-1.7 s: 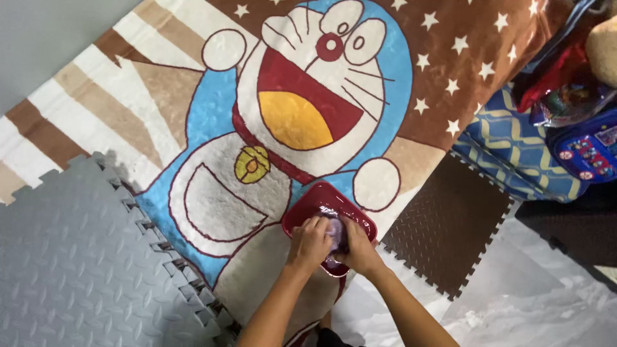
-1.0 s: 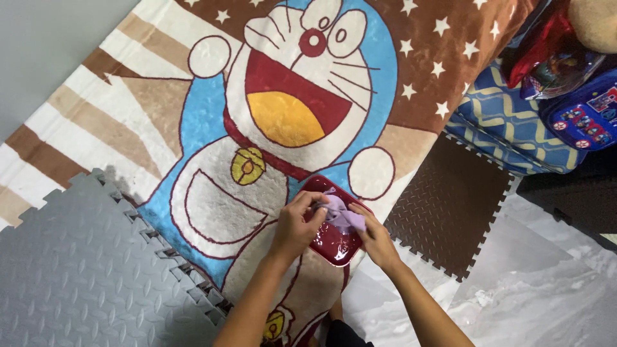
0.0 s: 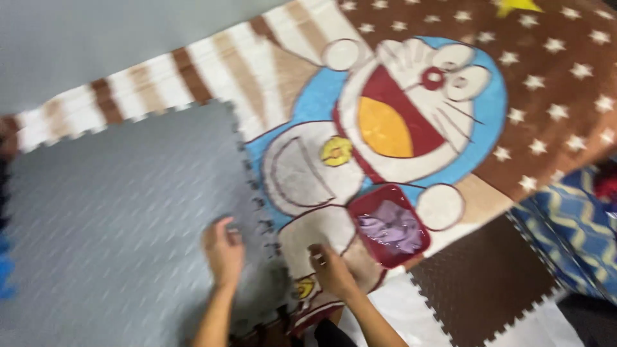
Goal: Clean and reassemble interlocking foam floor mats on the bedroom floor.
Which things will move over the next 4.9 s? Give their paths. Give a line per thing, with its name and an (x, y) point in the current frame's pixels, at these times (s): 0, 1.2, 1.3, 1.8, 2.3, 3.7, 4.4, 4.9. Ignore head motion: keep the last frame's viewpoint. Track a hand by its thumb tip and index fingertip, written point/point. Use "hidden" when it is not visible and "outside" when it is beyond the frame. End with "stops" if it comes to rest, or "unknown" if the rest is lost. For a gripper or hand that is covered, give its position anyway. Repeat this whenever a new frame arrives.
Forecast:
purple cloth: (391, 227) (391, 227) (391, 227) (391, 227) (391, 227) (391, 227) (391, 227) (374, 207)
red plastic basin: (389, 226) (389, 226) (389, 226) (406, 238) (412, 244) (445, 235) (366, 204) (371, 195)
gray foam mat: (130, 236) (272, 129) (305, 116) (367, 125) (378, 132) (369, 174) (390, 147) (390, 147)
left hand: (231, 233)/(228, 219) (232, 227)/(240, 217) (268, 195)/(277, 187) (368, 175)/(378, 186) (373, 190)/(375, 204) (392, 275)/(401, 270) (337, 223)/(333, 234) (373, 208)/(365, 195)
right hand: (316, 255)/(315, 245) (439, 181)/(424, 180) (449, 213)/(448, 214) (426, 263)/(423, 259) (434, 275)/(436, 259) (482, 280)/(485, 276) (395, 237)/(394, 231) (391, 223)/(389, 219)

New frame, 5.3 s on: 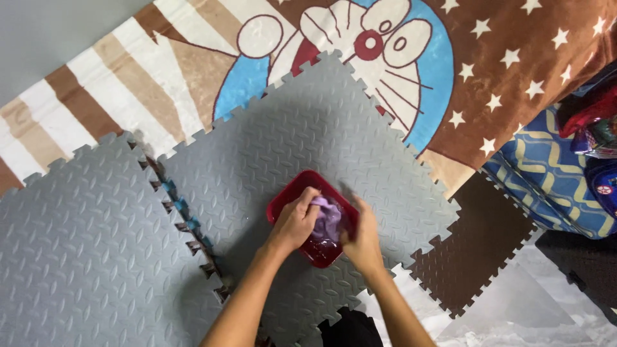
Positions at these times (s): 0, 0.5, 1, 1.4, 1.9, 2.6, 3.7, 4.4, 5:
purple cloth: (327, 220) (326, 206) (321, 210) (330, 211) (316, 214) (324, 213) outside outside outside
left hand: (313, 200)/(313, 195) (302, 200)/(302, 195) (311, 221)/(311, 195) (320, 223)/(333, 185) (322, 198)/(319, 196) (310, 196)/(313, 206) outside outside outside
right hand: (349, 227)/(366, 195) (342, 220)/(340, 205) (347, 192)/(339, 201) (335, 179)/(313, 196) (314, 200)/(306, 206) (322, 199)/(319, 206) outside outside outside

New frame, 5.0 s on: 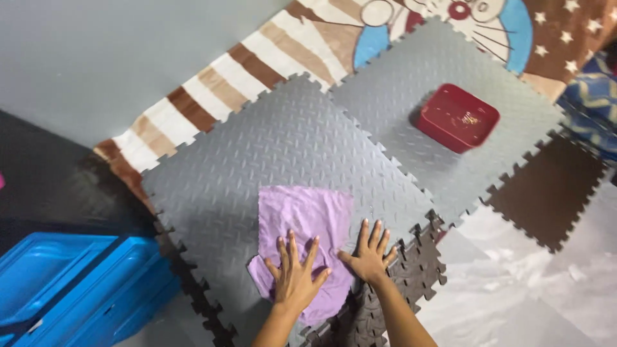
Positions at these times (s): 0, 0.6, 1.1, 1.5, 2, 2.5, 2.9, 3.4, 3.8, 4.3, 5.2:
purple cloth: (303, 241) (292, 237) (175, 197) (244, 232) (184, 236) (216, 258) (262, 297) (239, 169) (282, 246) (271, 131) (291, 128)
left hand: (329, 273)/(316, 237) (311, 251)/(306, 227) (192, 176)/(180, 166) (285, 257)/(281, 225) (208, 241)/(207, 214) (247, 296)/(239, 262) (262, 321)/(275, 296) (274, 165)/(268, 144) (271, 287)/(290, 272) (290, 138)/(289, 120) (318, 134)/(314, 118)
right hand: (339, 253)/(369, 222) (348, 238)/(365, 227) (343, 256)/(363, 245) (334, 257)/(353, 247) (335, 258)/(353, 247) (337, 258)/(356, 247) (339, 256)/(357, 245) (339, 256)/(358, 244) (336, 251)/(356, 241) (330, 260)/(356, 256) (334, 263)/(361, 258)

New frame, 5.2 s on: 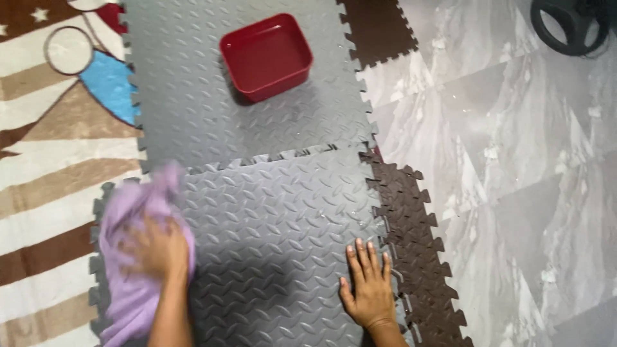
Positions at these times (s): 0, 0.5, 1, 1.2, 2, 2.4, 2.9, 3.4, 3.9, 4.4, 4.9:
purple cloth: (143, 251) (322, 200) (198, 282) (293, 250) (191, 230) outside (163, 256) outside (181, 290) (332, 287) outside
gray foam mat: (246, 270) (246, 270) (246, 270) (246, 270) (246, 270) (246, 270) (246, 270) (246, 270) (246, 270) (243, 282) (229, 271)
left hand: (172, 216)/(145, 209) (366, 222)/(372, 198) (259, 309)/(234, 292) (351, 253)/(359, 237) (189, 236)/(166, 216) outside (175, 204)/(144, 196) outside (226, 238)/(186, 226) (382, 323)/(378, 290) outside
right hand: (343, 279)/(352, 247) (342, 277)/(351, 253) (342, 274)/(347, 248) (337, 276)/(348, 252) (344, 281)/(350, 253) (347, 280)/(354, 253) (340, 283)/(346, 256) (347, 287)/(353, 259) (347, 279)/(353, 253) (411, 258)/(411, 240) (361, 335)/(385, 294)

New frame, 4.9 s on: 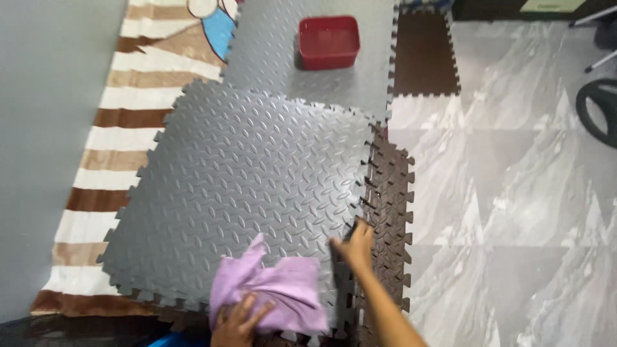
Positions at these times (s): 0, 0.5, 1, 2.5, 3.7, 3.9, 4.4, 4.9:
purple cloth: (268, 289) (243, 293) (268, 282) (378, 20) (331, 41) stops
gray foam mat: (251, 193) (254, 208) (304, 230) outside outside outside (552, 52) (513, 117)
left hand: (252, 324)/(271, 301) (270, 322)/(261, 298) (258, 296)/(249, 281) outside (384, 9)/(373, 0) (422, 48)/(411, 52) (423, 74)/(402, 93) (428, 130)/(406, 131)
right hand: (331, 239)/(359, 219) (324, 256)/(351, 250) (398, 271)/(395, 251) outside outside outside outside outside

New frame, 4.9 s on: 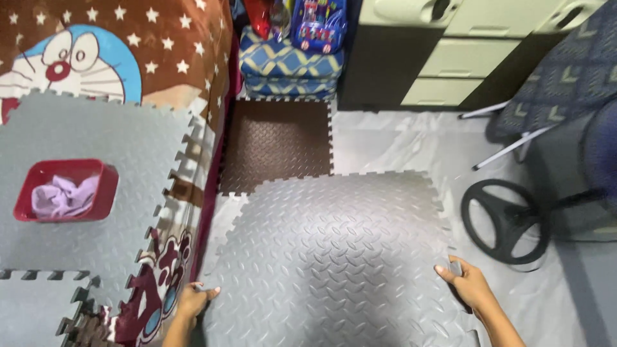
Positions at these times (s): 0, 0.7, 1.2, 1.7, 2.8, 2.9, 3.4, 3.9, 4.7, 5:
gray foam mat: (333, 270) (289, 257) (279, 268) (277, 276) (277, 275) (277, 275) (278, 273) (278, 264) (282, 257) (279, 256)
left hand: (220, 290)/(202, 285) (212, 283)/(193, 280) (209, 298)/(190, 292) (210, 311)/(200, 293) (207, 306)/(199, 290) (208, 305)/(200, 289) (222, 292)/(208, 280) (246, 264)/(234, 259) (284, 225)/(278, 214) (295, 219)/(281, 204)
right hand: (437, 268)/(447, 259) (356, 261)/(363, 255) (344, 278)/(353, 273) (343, 289)/(352, 285) (343, 289)/(351, 285) (342, 289)/(351, 285) (340, 277)/(349, 274) (335, 252)/(343, 245) (319, 228)/(315, 206) (319, 223)/(311, 203)

